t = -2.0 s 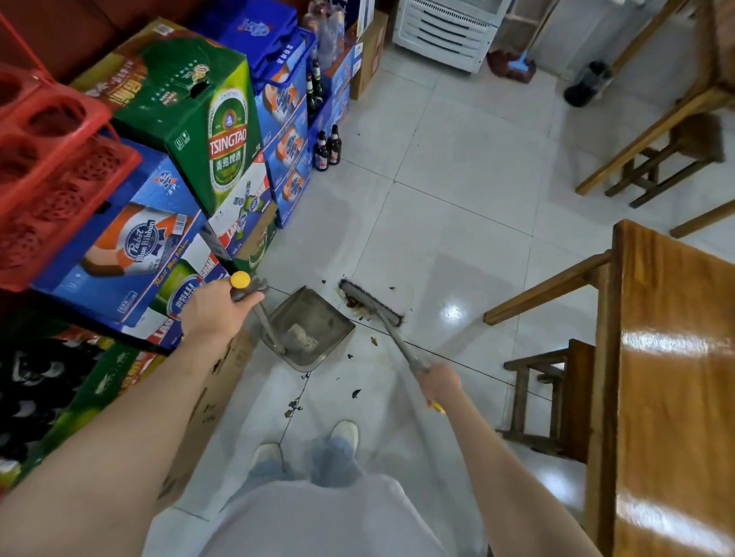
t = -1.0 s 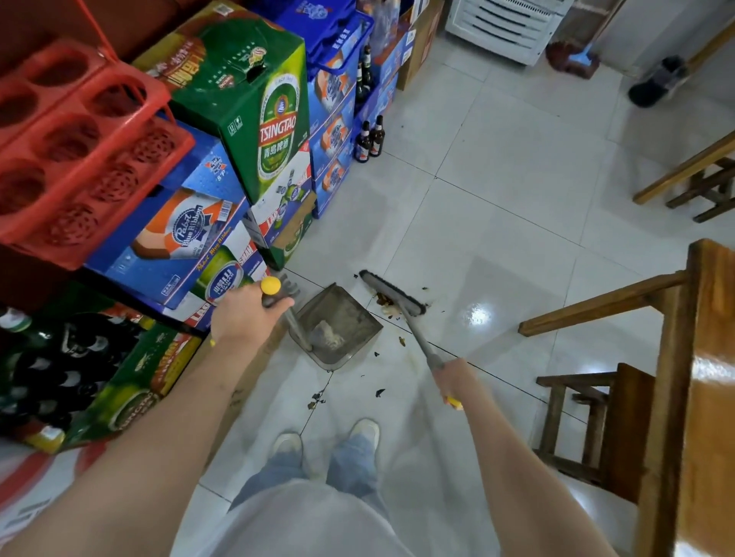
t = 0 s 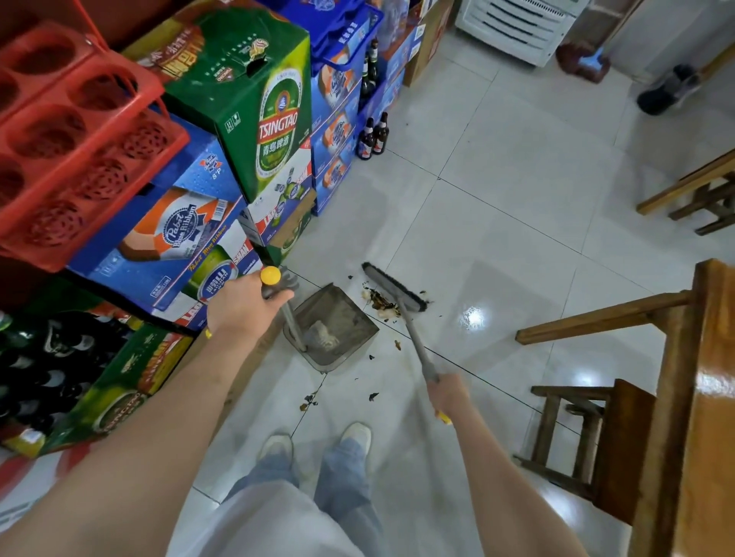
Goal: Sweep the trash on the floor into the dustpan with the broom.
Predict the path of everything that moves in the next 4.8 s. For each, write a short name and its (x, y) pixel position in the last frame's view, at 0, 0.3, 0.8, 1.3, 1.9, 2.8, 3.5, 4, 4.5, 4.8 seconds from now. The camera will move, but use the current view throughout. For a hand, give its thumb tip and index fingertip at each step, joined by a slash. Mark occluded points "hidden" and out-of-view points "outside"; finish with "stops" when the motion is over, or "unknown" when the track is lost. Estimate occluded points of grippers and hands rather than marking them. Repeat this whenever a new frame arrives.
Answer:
gray long-handled dustpan: (330, 327) (332, 325) (335, 325) (340, 316) (364, 284) (346, 306) (323, 341) (325, 337) (309, 355) (312, 348)
gray broom with yellow-tipped handle: (402, 306) (404, 297) (405, 291) (424, 276) (447, 254) (417, 300) (427, 322) (415, 332) (394, 328) (379, 304)
left hand: (291, 289)/(264, 295) (289, 286)/(259, 293) (288, 286)/(257, 292) (297, 277)/(271, 286) (317, 257)/(293, 267) (301, 278)/(276, 289) (285, 308)/(258, 320) (287, 301)/(260, 309) (270, 319)/(241, 329) (272, 312)/(245, 319)
right hand: (430, 377)/(434, 395) (443, 366)/(443, 381) (451, 370)/(448, 373) (459, 353)/(457, 362) (472, 307)/(474, 314) (457, 371)/(460, 378) (460, 399)/(458, 412) (442, 405)/(443, 421) (435, 392)/(437, 422) (429, 355)/(428, 371)

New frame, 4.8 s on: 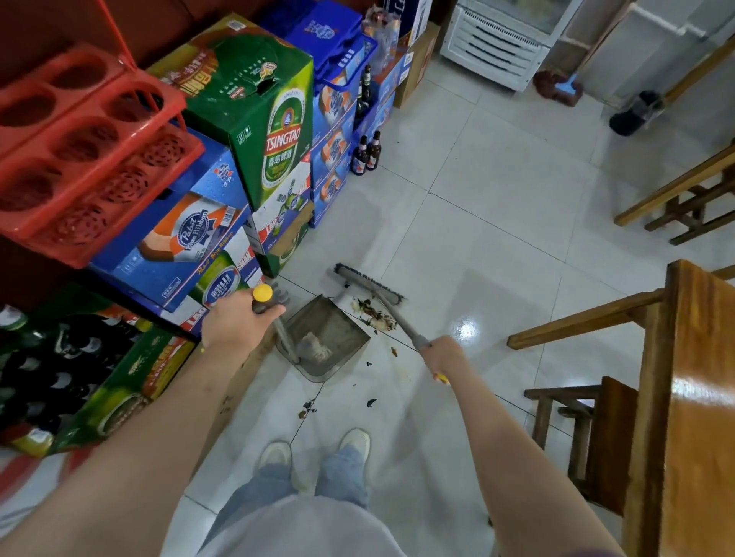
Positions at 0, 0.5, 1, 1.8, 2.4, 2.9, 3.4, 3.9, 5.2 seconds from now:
gray long-handled dustpan: (322, 338) (312, 341) (275, 396) (289, 396) (290, 408) (289, 410) (284, 409) (282, 404) (293, 436)
gray broom with yellow-tipped handle: (381, 300) (370, 314) (356, 357) (357, 355) (385, 350) (388, 379) (387, 373) (367, 375) (397, 403)
left hand: (285, 303)/(259, 311) (281, 316)/(256, 321) (243, 350)/(215, 355) (248, 367)/(223, 377) (245, 378)/(217, 390) (248, 375)/(217, 389) (243, 369)/(212, 375) (243, 369)/(213, 376) (238, 403)/(210, 407)
right hand: (430, 346)/(429, 360) (427, 371)/(426, 379) (410, 414)/(418, 440) (416, 418)/(414, 435) (429, 429)/(427, 443) (423, 446)/(425, 467) (423, 447)/(424, 466) (417, 458)/(419, 453) (432, 479)/(422, 478)

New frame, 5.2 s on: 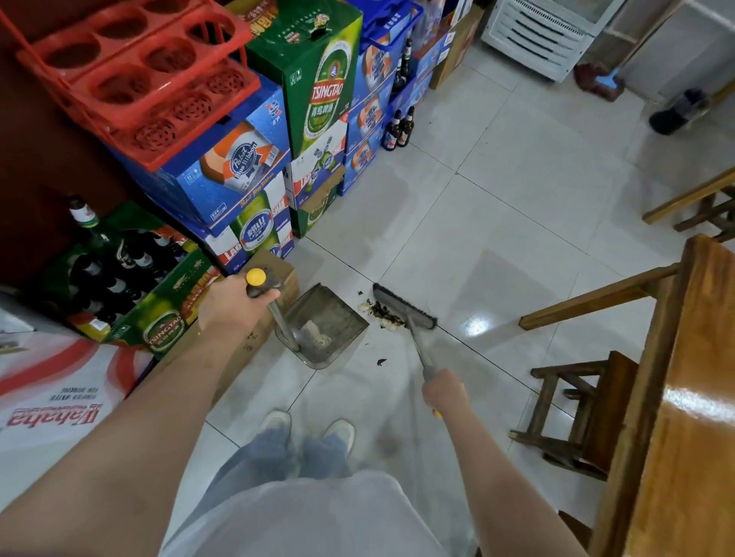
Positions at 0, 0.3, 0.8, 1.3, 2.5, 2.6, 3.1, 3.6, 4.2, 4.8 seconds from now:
gray long-handled dustpan: (320, 326) (313, 321) (300, 314) (298, 316) (304, 307) (305, 304) (310, 305) (307, 304) (302, 313) (303, 307)
gray broom with yellow-tipped handle: (411, 324) (401, 322) (414, 324) (395, 314) (377, 308) (377, 302) (378, 299) (403, 296) (378, 308) (400, 305)
left hand: (277, 290)/(253, 291) (283, 282)/(258, 289) (280, 279)/(255, 285) (278, 281)/(252, 287) (278, 271)/(254, 275) (277, 269)/(253, 273) (275, 267)/(248, 268) (274, 269)/(248, 270) (281, 276)/(255, 283) (278, 275)/(254, 280)
right hand: (437, 390)/(428, 389) (440, 394)/(440, 418) (426, 394)/(418, 381) (426, 408)/(429, 409) (416, 385)/(415, 390) (412, 381)/(412, 387) (419, 382)/(418, 381) (428, 368)/(428, 378) (432, 392)/(429, 409) (422, 362)/(419, 370)

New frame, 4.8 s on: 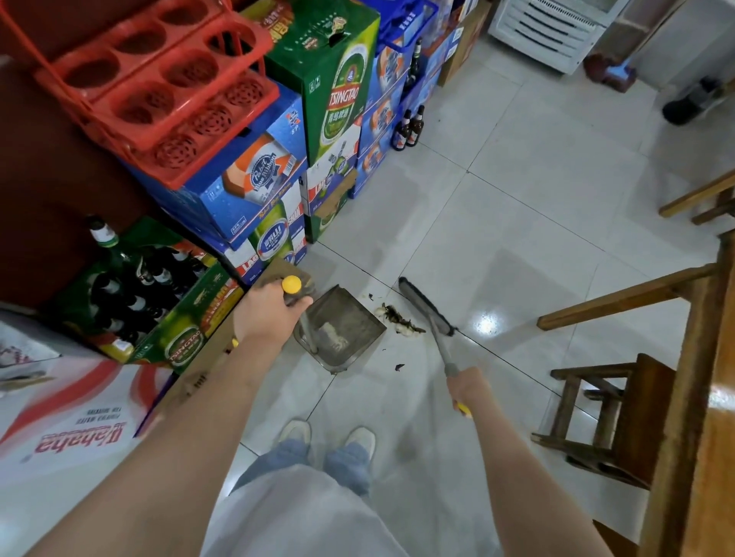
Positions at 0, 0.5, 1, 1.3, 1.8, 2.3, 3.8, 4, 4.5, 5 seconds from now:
gray long-handled dustpan: (338, 328) (335, 343) (322, 363) (307, 367) (285, 373) (288, 381) (290, 493) (287, 502) (332, 452) (347, 470)
gray broom with yellow-tipped handle: (432, 319) (414, 341) (419, 360) (390, 364) (374, 385) (393, 369) (379, 435) (387, 426) (419, 374) (417, 400)
left hand: (310, 296)/(286, 302) (310, 308)/(284, 318) (288, 325)/(266, 328) (281, 323)/(256, 331) (264, 332)/(239, 336) (264, 343)/(242, 348) (236, 461)/(210, 474) (235, 466)/(212, 478) (277, 437)/(253, 460) (288, 457)/(263, 464)
right hand: (458, 378)/(456, 388) (457, 420)/(458, 447) (441, 429)/(441, 449) (402, 433)/(401, 451) (384, 449)/(379, 464) (416, 443)/(419, 460) (440, 475)/(456, 512) (438, 477)/(452, 517) (470, 407)/(483, 426) (487, 426)/(505, 446)

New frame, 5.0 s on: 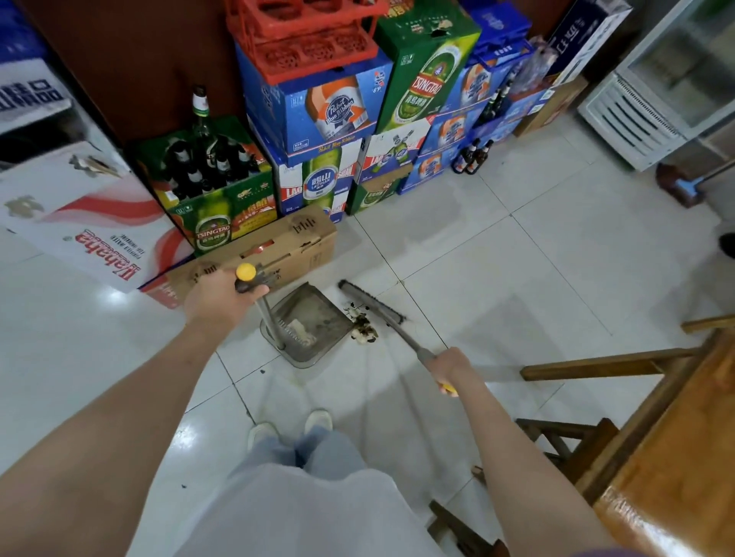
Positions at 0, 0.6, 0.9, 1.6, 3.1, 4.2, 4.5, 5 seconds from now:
gray long-handled dustpan: (305, 324) (350, 355) (362, 367) (418, 350) (470, 350) (530, 336) (521, 326) (537, 323)
gray broom with yellow-tipped handle: (384, 315) (414, 312) (412, 312) (434, 281) (367, 290) (439, 278) (413, 280) (451, 274)
left hand: (268, 286)/(247, 285) (292, 336)/(269, 348) (297, 351)/(279, 365) (369, 389)/(366, 411) (482, 397)/(499, 410) (545, 382)/(561, 393) (542, 371)/(561, 380) (566, 368)/(575, 377)
right hand: (432, 360)/(440, 377) (474, 337)/(489, 349) (471, 325)/(487, 335) (480, 273)/(495, 276) (390, 249)/(385, 246) (450, 223)/(448, 218) (424, 231)/(422, 225) (456, 223)/(452, 219)

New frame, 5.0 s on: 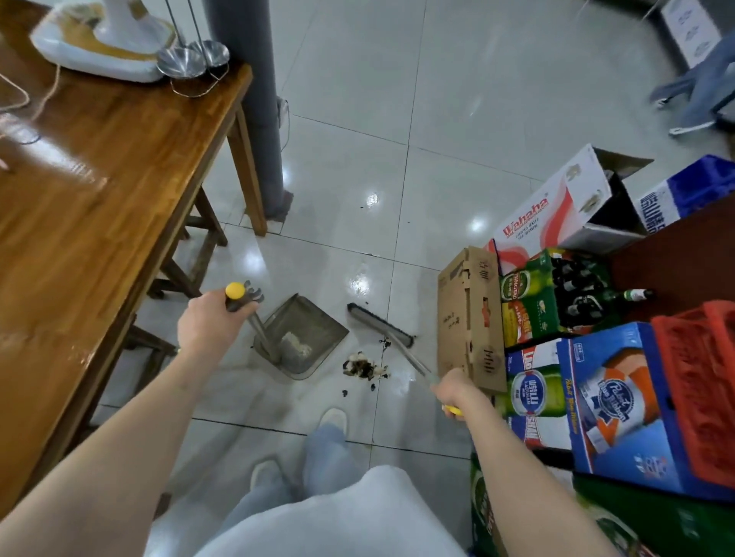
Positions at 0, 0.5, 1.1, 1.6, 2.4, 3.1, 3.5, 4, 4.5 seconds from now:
gray long-handled dustpan: (299, 335) (271, 379) (301, 342) (310, 336) (307, 364) (294, 411) (261, 448) (270, 475) (286, 456)
gray broom with yellow-tipped handle: (392, 338) (377, 374) (396, 317) (394, 329) (403, 335) (390, 381) (370, 418) (401, 418) (390, 425)
left hand: (255, 299)/(234, 309) (227, 339)/(203, 351) (256, 318)/(230, 329) (266, 315)/(243, 328) (255, 347)/(231, 361) (235, 384)/(214, 403) (199, 418)/(171, 434) (218, 431)/(184, 443) (244, 417)/(218, 425)
right hand: (436, 386)/(441, 391) (423, 436)/(427, 451) (432, 364)/(436, 376) (432, 405)/(439, 399) (445, 402)/(444, 410) (445, 451)/(450, 454) (430, 491)/(435, 499) (443, 486)/(453, 497) (422, 508)/(425, 516)

